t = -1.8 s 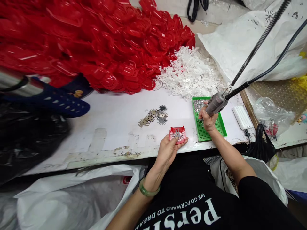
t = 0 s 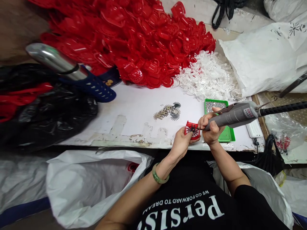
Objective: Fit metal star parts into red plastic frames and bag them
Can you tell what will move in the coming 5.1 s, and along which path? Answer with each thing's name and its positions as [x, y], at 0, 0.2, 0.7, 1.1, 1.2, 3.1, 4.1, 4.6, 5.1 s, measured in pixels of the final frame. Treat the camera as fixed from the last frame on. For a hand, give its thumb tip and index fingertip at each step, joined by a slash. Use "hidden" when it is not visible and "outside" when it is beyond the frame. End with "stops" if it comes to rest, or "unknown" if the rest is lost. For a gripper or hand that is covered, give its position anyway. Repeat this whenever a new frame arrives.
grey electric screwdriver: [233, 116] [234, 116] [230, 116] [219, 117] [217, 117] hidden [237, 81] stops
red plastic frame with star: [193, 132] [193, 131] [193, 133] [191, 138] [189, 136] [114, 168] hidden hidden hidden
left hand: [197, 131]/[195, 129] [196, 131]/[195, 129] [197, 132]/[196, 130] [199, 135]/[196, 136] [196, 136]/[193, 135] [117, 175]/[117, 168] outside/[117, 171] [105, 145]/[138, 138] unknown
right hand: [211, 121]/[211, 108] [212, 120]/[213, 108] [208, 125]/[208, 113] unknown

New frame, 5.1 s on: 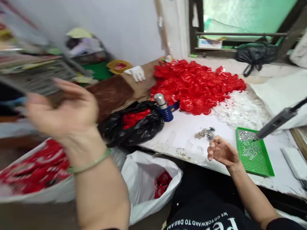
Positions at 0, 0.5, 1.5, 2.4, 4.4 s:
red plastic frame: hidden hidden hidden [196, 113] [206, 137]
right hand: [227, 147]/[215, 143] [218, 142]/[215, 139] [221, 132]/[220, 134] [216, 148]/[215, 146] [226, 146]/[225, 145]

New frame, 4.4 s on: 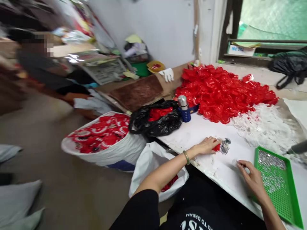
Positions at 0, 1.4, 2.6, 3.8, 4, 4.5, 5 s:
red plastic frame: [216, 147] [178, 141] [216, 163] [206, 162] [205, 159] [206, 161] [209, 159]
white plastic star piece: [238, 164] [231, 164] [215, 165] [207, 164] [206, 162] [206, 163] [209, 161]
left hand: [214, 153]/[222, 141] [169, 132]/[177, 129] [217, 157]/[221, 155] [207, 161]/[207, 157] [206, 159]/[206, 156] [207, 160]/[208, 157] [204, 151]/[212, 153]
right hand: [237, 164]/[236, 162] [230, 163]/[230, 160] [218, 163]/[218, 161] [220, 142]/[223, 143] [229, 139]/[230, 142] [238, 147]/[235, 147] [238, 154]/[236, 152]

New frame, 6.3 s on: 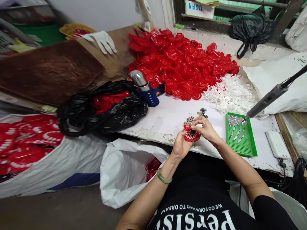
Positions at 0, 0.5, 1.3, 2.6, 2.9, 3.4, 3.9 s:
grey electric screwdriver: [266, 101] [266, 101] [271, 115] [269, 127] [285, 126] [271, 126] [273, 127]
red plastic frame: [191, 133] [191, 134] [211, 146] [215, 144] [217, 144] stops
white plastic star piece: [191, 135] [191, 137] [211, 148] [215, 146] [217, 146] stops
dark metal star: [191, 133] [191, 135] [211, 146] [215, 144] [217, 144] stops
left hand: [188, 130]/[192, 126] [194, 135]/[193, 129] [214, 146]/[213, 145] [218, 144]/[216, 142] [221, 143]/[218, 142] stops
right hand: [190, 127]/[190, 126] [191, 128]/[191, 130] [248, 119]/[248, 111] [247, 129]/[245, 124] [251, 132]/[247, 123] [239, 134]/[239, 124] [238, 137]/[235, 127]

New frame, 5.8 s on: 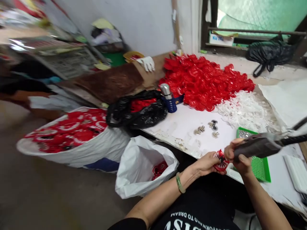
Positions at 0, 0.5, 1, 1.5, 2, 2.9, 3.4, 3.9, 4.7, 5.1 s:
grey electric screwdriver: hidden [248, 133] [244, 127] stops
red plastic frame: [221, 162] [143, 152] hidden hidden hidden hidden hidden hidden hidden hidden
white plastic star piece: [222, 164] [144, 155] hidden hidden hidden hidden hidden hidden hidden hidden
dark metal star: [222, 162] [143, 155] hidden hidden hidden hidden hidden hidden hidden hidden
left hand: [226, 161]/[226, 161] [147, 152]/[146, 152] [187, 169]/[189, 165] [208, 178]/[208, 176] [206, 175]/[207, 175] [207, 176]/[208, 174] [186, 161]/[189, 149] [178, 143]/[169, 116] [190, 135]/[180, 109] [195, 122]/[183, 104]

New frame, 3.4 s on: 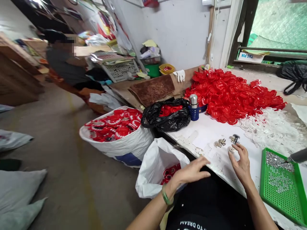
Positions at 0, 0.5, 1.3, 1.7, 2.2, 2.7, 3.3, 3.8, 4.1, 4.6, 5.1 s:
red plastic frame: hidden hidden hidden hidden hidden hidden hidden hidden hidden [217, 116] [216, 136]
left hand: [209, 176]/[212, 164] [202, 155]/[200, 129] [219, 151]/[208, 123] [225, 139]/[211, 117] [223, 128]/[208, 117] [212, 162]/[208, 140] [202, 143]/[199, 139] [214, 129]/[213, 129] [228, 122]/[225, 112] [220, 118]/[216, 114] [214, 132]/[220, 130]
right hand: [230, 152]/[232, 145] [220, 155]/[237, 127] [224, 145]/[239, 127] [226, 136]/[239, 121] [228, 132]/[237, 120] [231, 160]/[239, 142] [233, 156]/[236, 147] [239, 149]/[237, 149] [237, 155]/[233, 154] [252, 131]/[252, 127] [264, 122]/[263, 122]

